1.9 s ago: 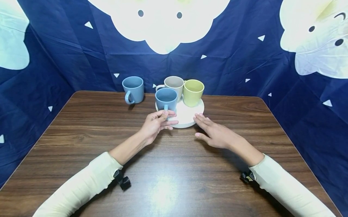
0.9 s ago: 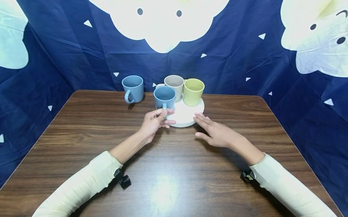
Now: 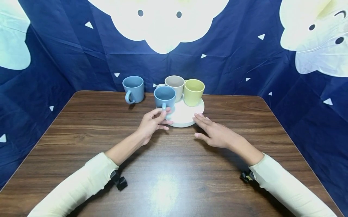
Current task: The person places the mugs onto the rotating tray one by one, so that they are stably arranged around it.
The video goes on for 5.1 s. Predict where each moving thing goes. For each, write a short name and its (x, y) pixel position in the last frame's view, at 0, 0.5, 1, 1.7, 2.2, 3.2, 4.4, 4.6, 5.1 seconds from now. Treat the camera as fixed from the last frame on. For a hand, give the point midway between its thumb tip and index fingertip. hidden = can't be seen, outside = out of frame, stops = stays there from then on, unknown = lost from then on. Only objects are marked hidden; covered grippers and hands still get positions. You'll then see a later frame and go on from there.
left hand: (163, 111) (156, 111) (148, 111) (139, 108) (133, 107) (120, 101) (119, 97) stops

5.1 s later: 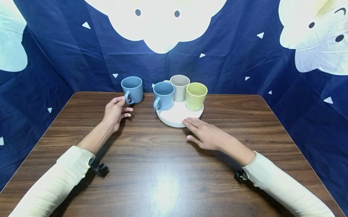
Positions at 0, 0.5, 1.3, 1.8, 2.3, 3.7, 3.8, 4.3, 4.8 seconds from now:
blue mug: (132, 90) (132, 90) (132, 90) (132, 90) (131, 90) (130, 93) (130, 94) (131, 96) (131, 98)
left hand: (120, 98) (122, 96) (126, 95) (125, 96) (124, 97) (122, 103) (122, 103) (122, 106) (122, 109)
right hand: (180, 130) (179, 129) (178, 129) (178, 130) (177, 130) (180, 131) (181, 131) (187, 129) (191, 126)

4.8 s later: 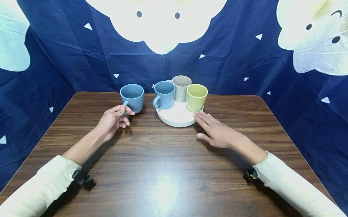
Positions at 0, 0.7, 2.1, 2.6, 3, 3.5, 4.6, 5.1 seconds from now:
blue mug: (132, 98) (132, 102) (141, 110) (145, 112) (148, 113) (150, 111) (160, 105) (162, 102)
left hand: (123, 109) (122, 115) (129, 123) (132, 125) (135, 126) (136, 124) (147, 117) (151, 115)

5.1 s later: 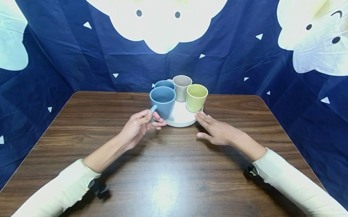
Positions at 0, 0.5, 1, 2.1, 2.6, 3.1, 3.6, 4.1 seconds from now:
blue mug: (163, 102) (166, 101) (169, 100) (174, 103) (177, 104) stops
left hand: (151, 115) (155, 112) (158, 111) (164, 113) (167, 115) (169, 116) (170, 115) (172, 115)

